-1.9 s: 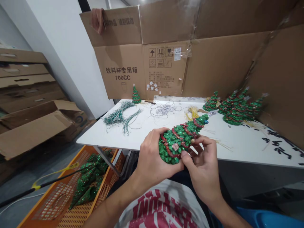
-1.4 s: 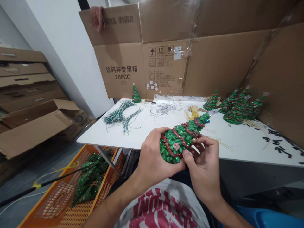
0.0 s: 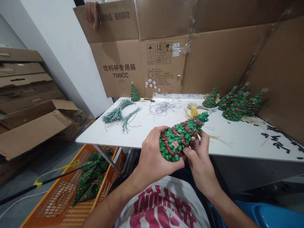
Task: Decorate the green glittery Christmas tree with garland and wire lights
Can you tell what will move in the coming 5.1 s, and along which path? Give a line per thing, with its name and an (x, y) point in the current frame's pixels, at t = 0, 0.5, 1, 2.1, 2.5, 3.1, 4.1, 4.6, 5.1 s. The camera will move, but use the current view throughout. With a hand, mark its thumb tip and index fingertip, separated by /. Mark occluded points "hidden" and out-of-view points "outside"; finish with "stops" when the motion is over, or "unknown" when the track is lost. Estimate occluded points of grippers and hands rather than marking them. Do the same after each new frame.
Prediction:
green glittery Christmas tree with red garland: (180, 136) (180, 137) (180, 137) (181, 135) (186, 138) (183, 140) (157, 123) (159, 124) (154, 122)
left hand: (180, 155)/(171, 131) (182, 156)/(171, 132) (183, 157)/(171, 132) (190, 163)/(172, 132) (180, 152)/(176, 132) (175, 155)/(173, 134) (167, 139)/(151, 118) (167, 144)/(153, 118) (162, 139)/(147, 117)
right hand: (184, 144)/(192, 127) (184, 145)/(193, 126) (183, 146)/(192, 126) (188, 149)/(198, 123) (195, 149)/(205, 123) (189, 151)/(200, 125) (195, 123)/(194, 135) (172, 140)/(174, 134) (169, 139)/(164, 138)

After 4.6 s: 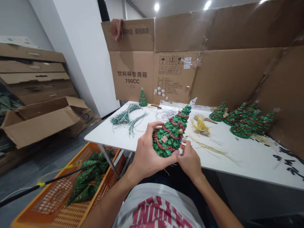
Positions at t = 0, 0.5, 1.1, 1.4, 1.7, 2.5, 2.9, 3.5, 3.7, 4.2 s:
green glittery Christmas tree with red garland: (171, 132) (166, 130) (165, 130) (164, 129) (165, 130) (161, 129) (159, 128) stops
white hot glue gun: (182, 144) (180, 141) (180, 141) (180, 142) (179, 142) (185, 140) (195, 136) (190, 148) stops
left hand: (177, 152)/(166, 126) (173, 147)/(160, 124) (172, 145)/(159, 123) (170, 144)/(159, 123) (170, 147)/(161, 124) (166, 145)/(157, 122) (163, 144)/(155, 121) (159, 143)/(154, 121) stops
right hand: (178, 149)/(181, 143) (178, 147)/(172, 146) (208, 135)/(207, 152) (174, 145)/(180, 145) (175, 149)/(178, 145) (186, 141)/(190, 139) (196, 139)/(190, 140) (181, 152)/(177, 152) (180, 153)/(177, 154) (181, 153)/(180, 158)

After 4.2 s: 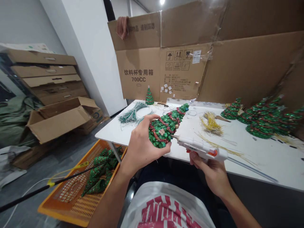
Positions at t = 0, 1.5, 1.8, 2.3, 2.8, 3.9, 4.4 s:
green glittery Christmas tree with red garland: (166, 127) (167, 127) (166, 128) (166, 127) (165, 124) (172, 127) (189, 140)
white hot glue gun: (202, 148) (204, 148) (204, 148) (208, 146) (214, 142) (184, 145) hidden
left hand: (167, 142)/(162, 120) (165, 142)/(162, 121) (166, 142)/(163, 121) (169, 141)/(162, 120) (169, 139)/(161, 118) (175, 146)/(166, 120) (189, 160)/(184, 131)
right hand: (191, 152)/(189, 157) (194, 151)/(193, 148) (194, 152)/(192, 145) (196, 151)/(194, 150) (200, 145)/(196, 143) (187, 149)/(187, 142) (207, 157)/(203, 153)

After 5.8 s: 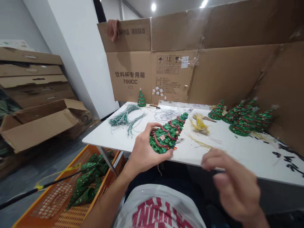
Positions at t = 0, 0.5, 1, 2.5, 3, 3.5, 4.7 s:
green glittery Christmas tree with red garland: (167, 134) (166, 131) (161, 129) (151, 123) (154, 126) (174, 140) (175, 138)
thin white wire light: hidden hidden hidden (232, 130) (255, 135) (239, 152) (203, 157)
left hand: (171, 150)/(163, 128) (170, 145)/(162, 126) (166, 143)/(157, 124) (157, 136)/(144, 118) (160, 138)/(148, 120) (181, 153)/(167, 132) (181, 153)/(178, 140)

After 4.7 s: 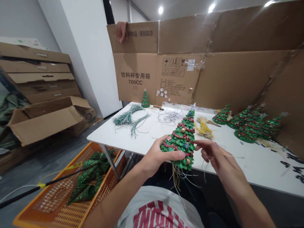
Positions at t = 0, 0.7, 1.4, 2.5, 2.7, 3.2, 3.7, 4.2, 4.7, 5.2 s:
green glittery Christmas tree with red garland: (181, 141) (189, 153) (150, 122) (145, 119) (147, 119) (150, 120) (153, 122) (158, 123) (162, 127) (166, 129)
thin white wire light: (209, 161) (220, 154) hidden hidden hidden (202, 148) (222, 145) (216, 145) (211, 144) (217, 140)
left hand: (188, 156)/(184, 142) (187, 163)/(190, 160) (145, 127)/(151, 130) (140, 125)/(146, 127) (141, 125)/(146, 128) (146, 126)/(148, 131) (150, 127)/(155, 129) (156, 129)/(160, 130) (160, 132)/(162, 131) (166, 137)/(168, 129)
right hand: (210, 142)/(195, 142) (205, 141)/(193, 142) (159, 175)/(161, 179) (174, 170)/(174, 173) (194, 153)/(192, 153) (206, 148)/(205, 149) (223, 145)/(225, 146) (216, 142)/(222, 147) (209, 141)/(210, 139) (214, 139)/(214, 141)

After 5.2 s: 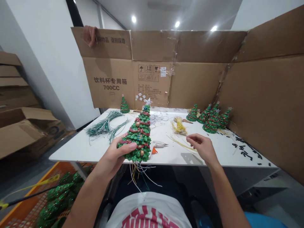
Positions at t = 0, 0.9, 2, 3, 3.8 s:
green glittery Christmas tree with red garland: (139, 136) (158, 150) (161, 158) (157, 156) (153, 155)
thin white wire light: (188, 138) hidden (184, 142) (201, 153) (215, 152)
left hand: (138, 144)/(142, 135) (159, 158)/(163, 149) (165, 172)/(162, 151) (154, 174)/(156, 147) (152, 183)/(149, 143)
right hand: (185, 137)/(187, 139) (172, 155)/(168, 151) (188, 138)/(184, 141) (175, 146)/(175, 149) (199, 153)/(198, 156)

